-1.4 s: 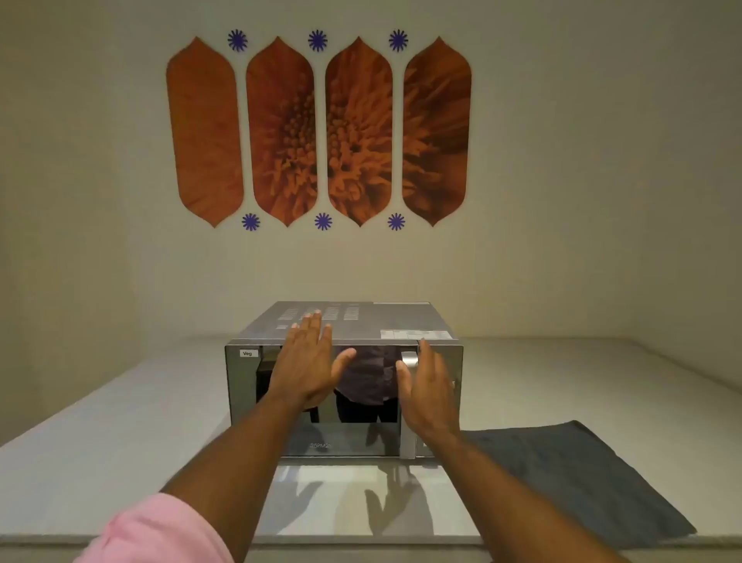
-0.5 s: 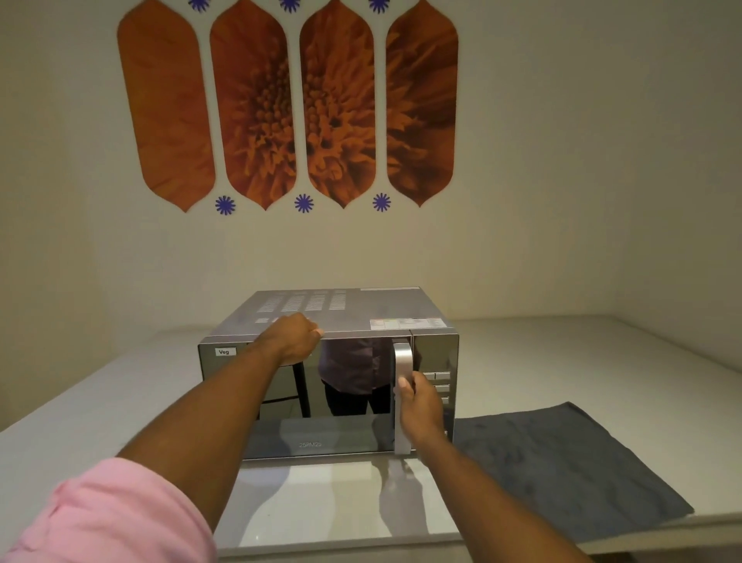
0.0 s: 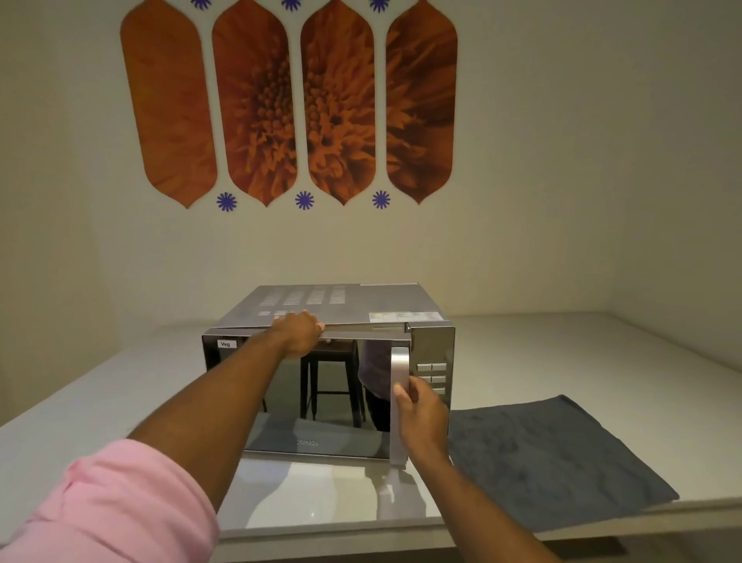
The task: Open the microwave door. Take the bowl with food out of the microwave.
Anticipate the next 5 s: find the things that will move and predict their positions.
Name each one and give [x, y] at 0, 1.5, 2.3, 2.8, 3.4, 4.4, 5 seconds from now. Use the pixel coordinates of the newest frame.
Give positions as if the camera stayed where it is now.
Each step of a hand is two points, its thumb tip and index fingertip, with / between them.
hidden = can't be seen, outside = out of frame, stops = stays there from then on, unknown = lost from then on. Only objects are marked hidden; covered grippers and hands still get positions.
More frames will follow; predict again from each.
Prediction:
microwave door: [308, 397] [234, 486] [177, 497] [165, 474] stops
left hand: [315, 321]/[307, 330] [215, 369]/[206, 394] [218, 347]/[193, 371] [280, 363]/[298, 378] [305, 391]/[295, 388] [295, 365]/[309, 368] [301, 368]/[308, 366]
right hand: [399, 386]/[401, 383] [192, 541]/[197, 455] [172, 544]/[192, 434] [334, 427]/[340, 382] [353, 388]/[366, 365] [336, 352]/[332, 356] [346, 351]/[336, 359]

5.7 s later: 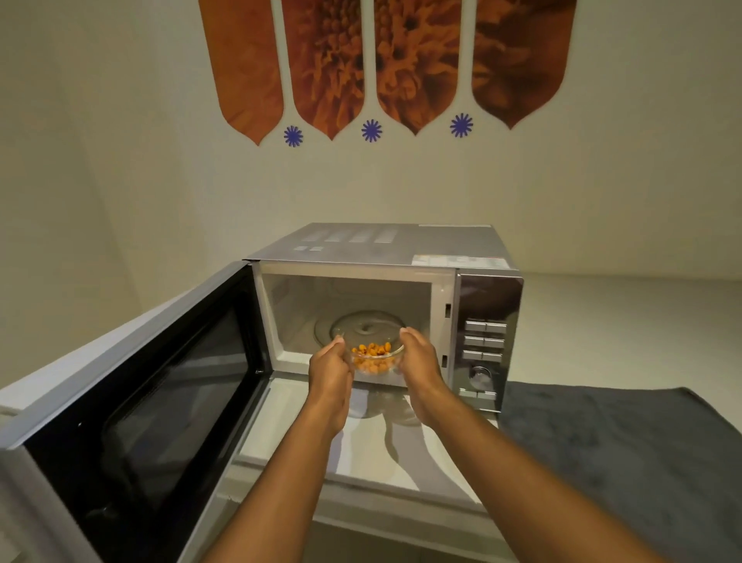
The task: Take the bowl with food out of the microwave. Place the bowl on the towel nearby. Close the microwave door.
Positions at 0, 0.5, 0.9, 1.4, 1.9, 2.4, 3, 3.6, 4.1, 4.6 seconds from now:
microwave door: [172, 398] [172, 398] [172, 398] [172, 398] [172, 398] [172, 398] [172, 398] [172, 398] [193, 407] [205, 402]
glass bowl with orange food: [371, 352] [441, 390] [544, 416] [620, 435] [622, 445] [627, 446] [640, 455] hidden hidden hidden
left hand: [343, 349]/[356, 348] [402, 379]/[413, 373] [495, 404]/[501, 391] [578, 417]/[584, 409] [582, 419]/[591, 421] [585, 419]/[609, 429] [556, 383]/[576, 391] [335, 273]/[338, 249] [147, 265]/[168, 287] [107, 287]/[148, 355]
right hand: [403, 332]/[397, 328] [482, 380]/[470, 372] [597, 414]/[593, 397] [679, 439]/[681, 426] [676, 451]/[678, 439] [675, 456]/[680, 444] [677, 362]/[706, 341] [424, 293]/[441, 244] [414, 297]/[431, 266] [419, 294]/[432, 263]

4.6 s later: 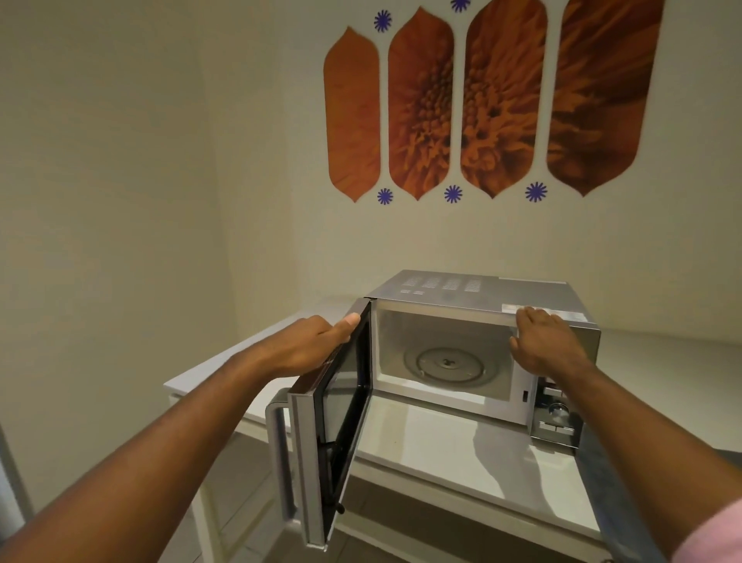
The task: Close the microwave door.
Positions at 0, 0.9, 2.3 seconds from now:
microwave door: [343, 400] [416, 398] [435, 368]
left hand: [360, 312]/[342, 356] [461, 343]/[458, 325] [487, 347]/[485, 308]
right hand: [512, 336]/[521, 312] [519, 313]/[525, 329] [516, 327]/[528, 330]

